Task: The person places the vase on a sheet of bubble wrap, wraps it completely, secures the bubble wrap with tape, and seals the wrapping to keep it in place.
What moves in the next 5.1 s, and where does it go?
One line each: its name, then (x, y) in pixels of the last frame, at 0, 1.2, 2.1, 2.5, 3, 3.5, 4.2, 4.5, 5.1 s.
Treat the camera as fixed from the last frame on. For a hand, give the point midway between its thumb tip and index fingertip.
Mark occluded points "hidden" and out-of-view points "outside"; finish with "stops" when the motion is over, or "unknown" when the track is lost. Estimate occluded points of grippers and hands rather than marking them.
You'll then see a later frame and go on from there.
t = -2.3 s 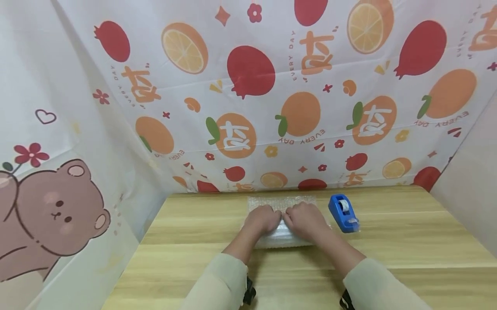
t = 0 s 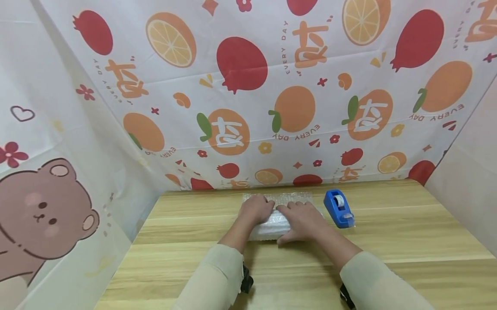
left hand: (257, 207) (256, 215) (259, 206) (259, 200) (266, 216) (268, 214) (265, 211) (265, 209) (265, 206)
right hand: (263, 226) (263, 234) (264, 227) (264, 224) (262, 226) (263, 223) (262, 218) (263, 216) (269, 208)

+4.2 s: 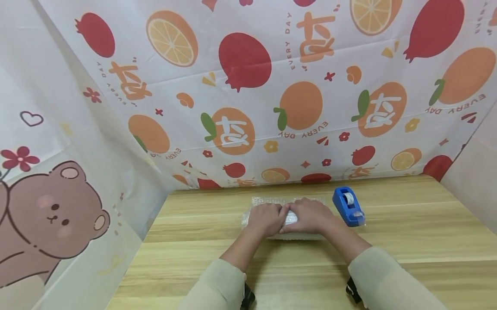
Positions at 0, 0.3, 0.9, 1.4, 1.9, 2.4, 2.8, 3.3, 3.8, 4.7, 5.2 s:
right hand: (269, 219) (270, 216) (276, 208) (272, 216) (273, 219) (273, 224) (274, 229) (274, 226) (274, 224) (273, 219) (273, 218)

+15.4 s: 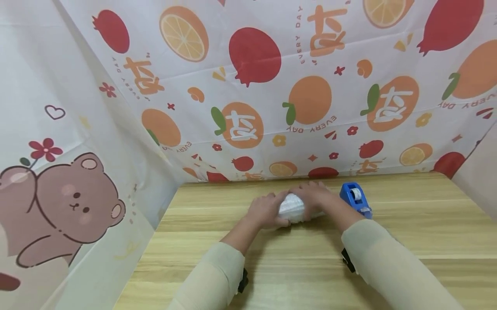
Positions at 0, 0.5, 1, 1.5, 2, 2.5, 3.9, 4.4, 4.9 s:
right hand: (283, 206) (283, 209) (281, 207) (281, 208) (283, 207) (279, 205) (284, 200) (293, 201) (369, 198)

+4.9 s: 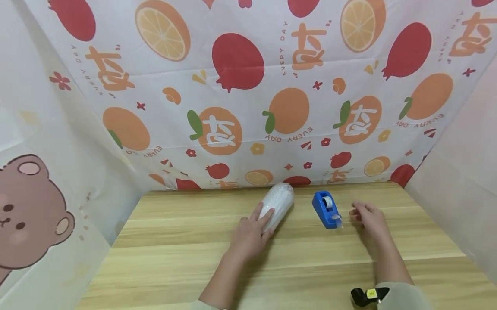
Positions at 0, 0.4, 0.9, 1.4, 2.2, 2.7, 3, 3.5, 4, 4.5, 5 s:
piece of clear tape: (337, 218) (338, 217) (337, 216) (337, 216) (328, 213) (300, 210) (292, 206) (277, 202) (275, 206) (275, 207) (278, 209)
right hand: (340, 205) (329, 217) (323, 220) (327, 219) (315, 219) (288, 216) (281, 213) (267, 208) (264, 211) (266, 206) (269, 216)

